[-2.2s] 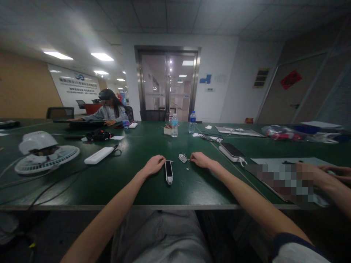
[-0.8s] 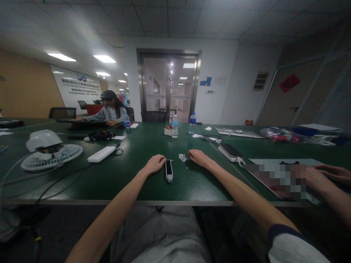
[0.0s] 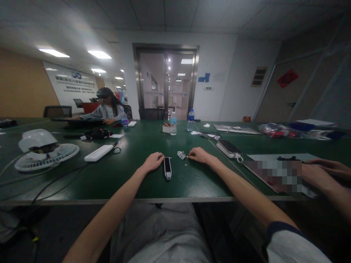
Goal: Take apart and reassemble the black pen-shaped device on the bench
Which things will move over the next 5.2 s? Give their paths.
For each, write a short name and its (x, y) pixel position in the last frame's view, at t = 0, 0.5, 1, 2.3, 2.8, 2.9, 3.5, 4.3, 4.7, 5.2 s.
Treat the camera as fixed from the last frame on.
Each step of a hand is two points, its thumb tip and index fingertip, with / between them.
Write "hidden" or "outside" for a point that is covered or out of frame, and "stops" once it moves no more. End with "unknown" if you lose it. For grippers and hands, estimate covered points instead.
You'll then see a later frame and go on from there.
left hand: (164, 156)/(164, 159) (164, 156)/(164, 158) (164, 156)/(164, 158) (164, 156)/(164, 159) (164, 156)/(164, 159) (164, 156)/(164, 159) (164, 156)/(164, 158) (182, 148)/(183, 147) (179, 149)/(181, 149) (176, 152)/(176, 151)
right hand: (189, 157)/(189, 157) (190, 157)/(190, 157) (190, 153)/(190, 155) (189, 155)/(189, 155) (189, 155)/(189, 156) (190, 155)/(189, 156) (189, 157)/(189, 158) (182, 146)/(180, 149) (180, 148)/(178, 151) (187, 154)/(185, 152)

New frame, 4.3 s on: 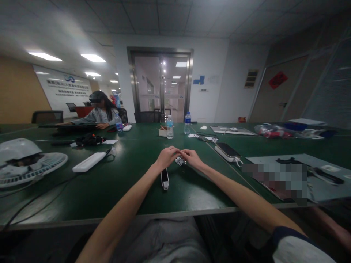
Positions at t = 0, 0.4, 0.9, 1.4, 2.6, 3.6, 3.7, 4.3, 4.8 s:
left hand: (180, 154)/(181, 153) (177, 156)/(179, 155) (174, 159)/(174, 158) (170, 159)/(171, 157) (169, 159)/(170, 158) (169, 160)/(170, 160) (169, 160)/(170, 160) (170, 158)/(171, 158) (172, 158)/(172, 158)
right hand: (180, 152)/(178, 155) (177, 155)/(176, 157) (185, 160)/(183, 158) (186, 162)/(184, 162) (191, 164)/(190, 164) (187, 164)/(189, 164) (186, 164)/(189, 165) (174, 158)/(173, 157) (173, 158)/(173, 157)

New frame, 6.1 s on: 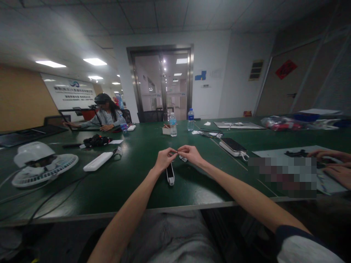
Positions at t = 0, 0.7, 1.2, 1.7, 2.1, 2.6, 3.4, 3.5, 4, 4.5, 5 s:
thin metal bolt: hidden hidden hidden hidden hidden hidden hidden hidden (167, 153) (161, 163) (163, 163)
left hand: (177, 154)/(177, 153) (177, 153)/(177, 151) (177, 154)/(177, 151) (177, 153)/(177, 151) (176, 153)/(176, 151) (175, 154)/(176, 152) (177, 155)/(177, 153) (176, 154)/(176, 153) (164, 154)/(165, 153) (159, 164)/(159, 163) (161, 164)/(161, 162)
right hand: (178, 153)/(178, 151) (178, 152)/(178, 151) (178, 152)/(178, 151) (182, 149)/(181, 148) (189, 154)/(185, 152) (188, 151)/(188, 152) (176, 152)/(176, 155) (177, 151)/(175, 154) (176, 156)/(172, 154) (177, 161)/(176, 160) (175, 162)/(174, 162)

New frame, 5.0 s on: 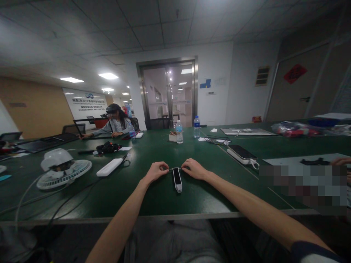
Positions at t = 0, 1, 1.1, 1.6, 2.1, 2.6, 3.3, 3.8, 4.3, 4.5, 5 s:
small grey metal plate: hidden hidden hidden hidden hidden (192, 163) (200, 159) stops
small shiny white metal piece: (189, 162) (189, 162) (189, 162) (189, 162) (189, 162) (189, 162) (189, 162) (186, 160) (181, 165) stops
right hand: (182, 169)/(182, 169) (182, 169)/(182, 170) (182, 169)/(182, 171) (182, 170)/(182, 171) (186, 163)/(186, 165) (189, 166)/(192, 164) (198, 160)/(201, 157) (186, 163)/(187, 162) (184, 166)/(181, 161) (192, 161)/(188, 158) (190, 165)/(189, 165)

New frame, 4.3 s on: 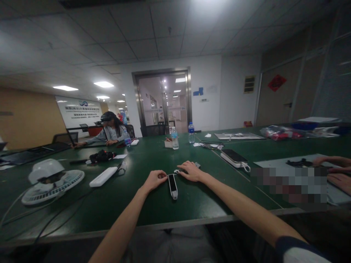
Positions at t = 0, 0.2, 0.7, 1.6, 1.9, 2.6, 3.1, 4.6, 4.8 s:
right hand: (180, 173)/(177, 167) (188, 167)/(184, 164) (186, 170)/(185, 171) (189, 169)/(190, 170) (191, 168)/(190, 168) (184, 170)/(182, 171) (179, 174)/(177, 174) (177, 177)/(176, 174) (177, 176)/(176, 173)

